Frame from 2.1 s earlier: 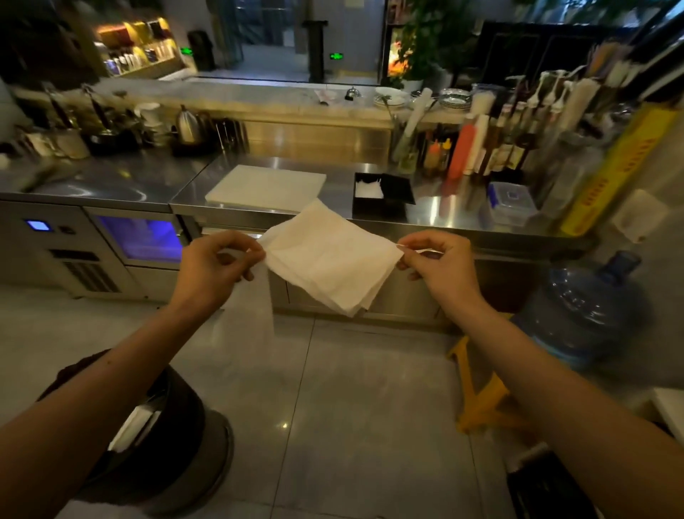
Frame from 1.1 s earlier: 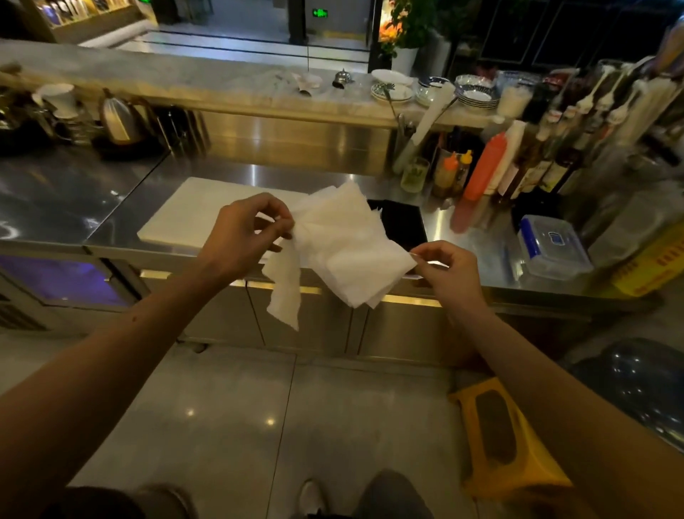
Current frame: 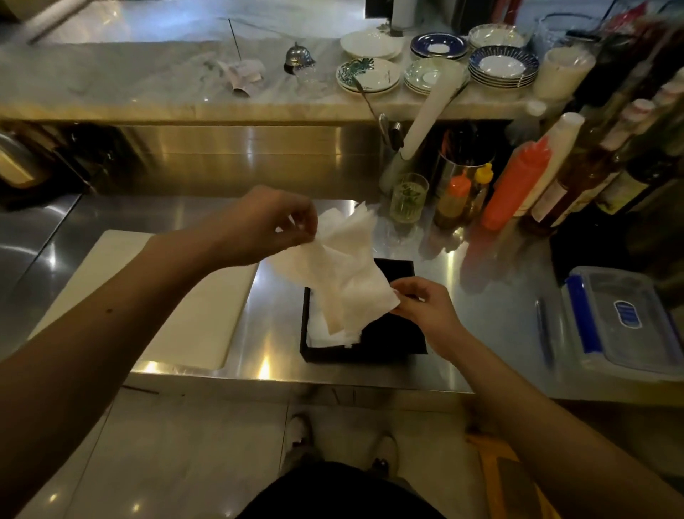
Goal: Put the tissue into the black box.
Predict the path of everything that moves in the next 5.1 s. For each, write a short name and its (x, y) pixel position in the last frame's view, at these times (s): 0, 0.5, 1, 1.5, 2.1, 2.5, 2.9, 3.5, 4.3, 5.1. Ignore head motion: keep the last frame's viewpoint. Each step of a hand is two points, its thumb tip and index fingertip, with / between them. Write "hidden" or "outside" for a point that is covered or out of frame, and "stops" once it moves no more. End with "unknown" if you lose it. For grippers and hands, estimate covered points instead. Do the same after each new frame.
white tissue stack: (342, 270) (301, 282) (282, 293) (287, 308) (282, 312) (292, 311) (313, 293) (318, 267) (327, 308) (331, 299)
left hand: (309, 235)/(315, 232) (292, 251)/(296, 251) (275, 266)/(282, 266) (241, 311)/(276, 297) (236, 317)/(273, 303) (242, 315)/(276, 295) (263, 282)/(272, 279) (299, 281)/(293, 255) (320, 285)/(305, 257) (323, 311)/(320, 285)
right hand: (390, 296)/(388, 288) (354, 276)/(356, 248) (308, 293)/(300, 221) (303, 290)/(261, 236) (298, 284)/(289, 263) (313, 288)/(306, 267) (325, 273)/(316, 244) (334, 268)/(332, 241) (343, 279)/(343, 263) (337, 315)/(347, 292)

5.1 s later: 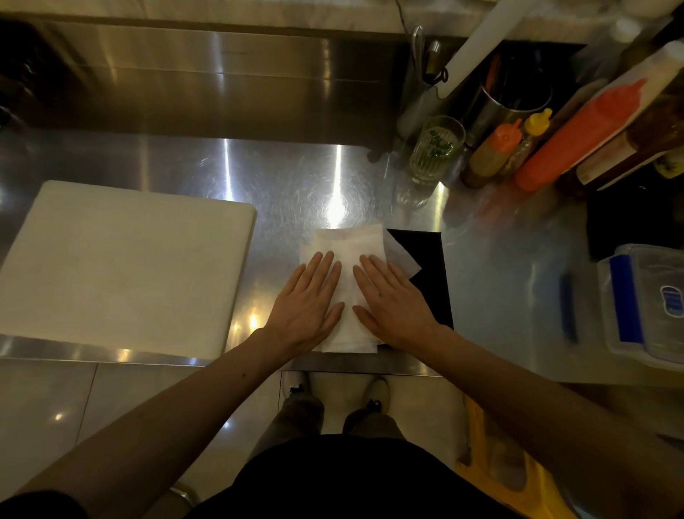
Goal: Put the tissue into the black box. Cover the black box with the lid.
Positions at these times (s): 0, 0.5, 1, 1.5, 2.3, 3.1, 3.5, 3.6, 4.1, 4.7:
left hand: (341, 300)/(333, 265) (347, 305)/(338, 269) (353, 302)/(346, 262) (349, 310)/(346, 266) (343, 321)/(343, 267) (344, 320)/(337, 278) (343, 315)/(343, 274) (345, 310)/(340, 265) (318, 276)/(342, 280) (298, 275)/(326, 278)
right hand: (357, 304)/(365, 272) (351, 302)/(358, 263) (345, 301)/(355, 261) (355, 303)/(353, 267) (358, 305)/(356, 274) (353, 301)/(360, 265) (357, 297)/(356, 266) (366, 291)/(366, 259) (454, 285)/(441, 285) (387, 295)/(386, 289)

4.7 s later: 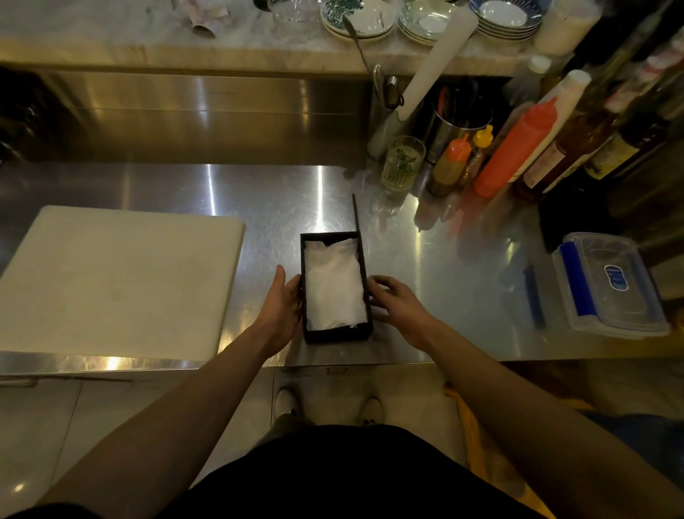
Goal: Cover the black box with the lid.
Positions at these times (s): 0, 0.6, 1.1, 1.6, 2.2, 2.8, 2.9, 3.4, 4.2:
white tissue stack: (333, 285) hidden hidden (337, 267) (339, 289) stops
black tissue box with hinged lid: (335, 287) (334, 286) (323, 238) (339, 275) (340, 296) stops
left hand: (285, 270)/(311, 276) (292, 273)/(310, 276) (271, 232)/(296, 237) (311, 272)/(312, 253) (318, 302)/(314, 275) stops
right hand: (366, 282)/(366, 280) (347, 295)/(363, 284) (368, 255)/(362, 240) (364, 269)/(363, 254) (340, 301)/(352, 268) (343, 294)/(345, 293) (344, 302)/(346, 292) (347, 283)/(348, 284) (352, 278)/(350, 278)

